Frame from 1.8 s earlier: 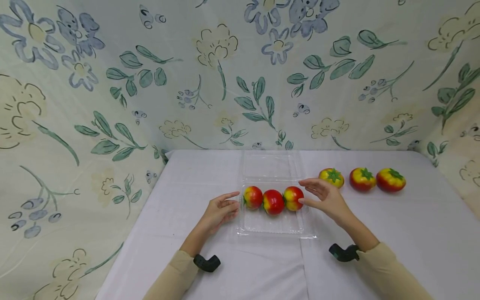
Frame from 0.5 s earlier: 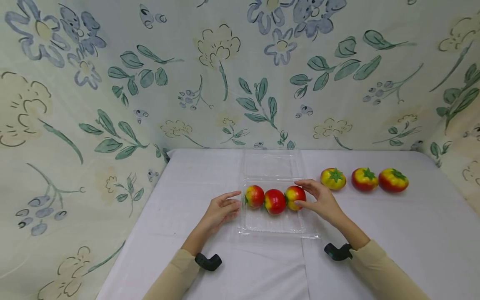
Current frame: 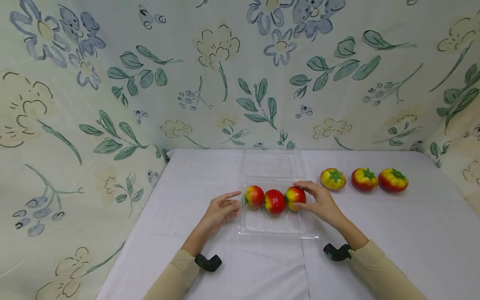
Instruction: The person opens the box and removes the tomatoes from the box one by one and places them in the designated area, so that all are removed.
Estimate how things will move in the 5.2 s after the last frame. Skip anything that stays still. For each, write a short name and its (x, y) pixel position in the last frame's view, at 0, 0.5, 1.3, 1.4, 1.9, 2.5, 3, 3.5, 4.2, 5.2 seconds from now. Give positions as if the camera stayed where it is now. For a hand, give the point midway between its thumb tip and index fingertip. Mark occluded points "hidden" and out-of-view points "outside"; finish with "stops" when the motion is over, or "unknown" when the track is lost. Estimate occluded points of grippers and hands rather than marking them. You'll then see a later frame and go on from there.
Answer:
red and yellow tomato: (295, 198) (296, 201) (295, 200) (296, 200) (297, 199) (296, 200) (298, 199) (301, 196) (310, 195) (322, 195)
right hand: (298, 195) (298, 199) (299, 200) (299, 200) (301, 199) (303, 198) (304, 197) (310, 194) (321, 192) (334, 193)

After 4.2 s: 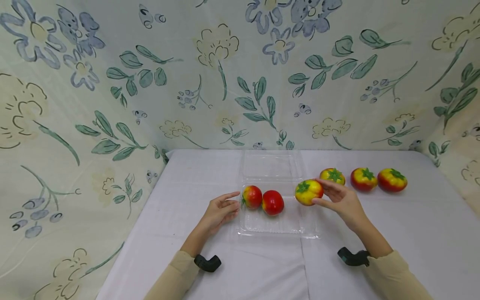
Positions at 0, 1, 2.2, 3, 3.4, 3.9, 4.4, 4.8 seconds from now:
red and yellow tomato: (309, 193) (321, 193) (332, 198) (336, 200) (336, 201) stops
right hand: (319, 189) (333, 191) (345, 196) (349, 198) (348, 199) stops

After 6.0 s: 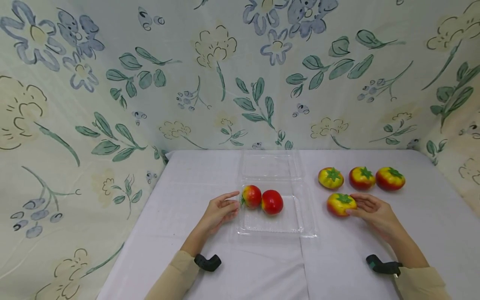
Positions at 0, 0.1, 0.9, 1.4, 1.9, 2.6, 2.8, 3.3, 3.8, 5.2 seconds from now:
right hand: (353, 203) (354, 203) (357, 194) (344, 194) (325, 196) (295, 197) (289, 198) (278, 199) (275, 200) (271, 201)

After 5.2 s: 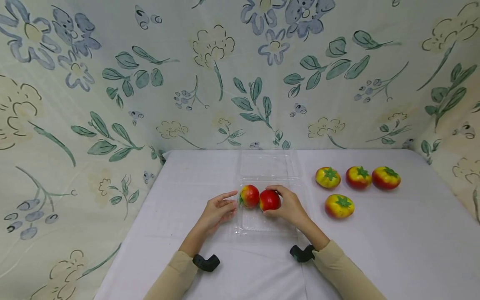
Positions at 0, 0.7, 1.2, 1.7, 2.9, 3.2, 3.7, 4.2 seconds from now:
right hand: (269, 200) (268, 201) (269, 202) (269, 203) (272, 204) (275, 204) stops

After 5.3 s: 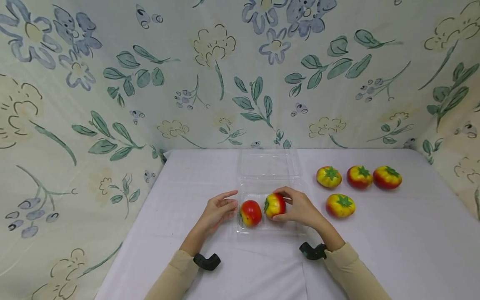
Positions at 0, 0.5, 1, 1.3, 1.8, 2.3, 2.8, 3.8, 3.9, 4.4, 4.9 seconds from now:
red and yellow tomato: (275, 206) (275, 204) (278, 202) (280, 202) (283, 203) (287, 201) (294, 199) (312, 196) (314, 196) (328, 194) (340, 193)
right hand: (277, 207) (279, 205) (282, 202) (285, 202) (289, 203) (295, 202) (302, 200) (321, 196) (323, 196) (338, 194) (351, 194)

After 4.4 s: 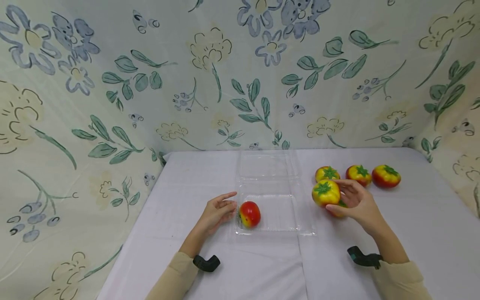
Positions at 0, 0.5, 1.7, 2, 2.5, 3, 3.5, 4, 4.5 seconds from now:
red and yellow tomato: (326, 193) (338, 193) (362, 193) (366, 195) (371, 196) (372, 200) (372, 202) stops
right hand: (336, 194) (349, 193) (374, 192) (379, 194) (384, 196) (384, 199) (384, 202) stops

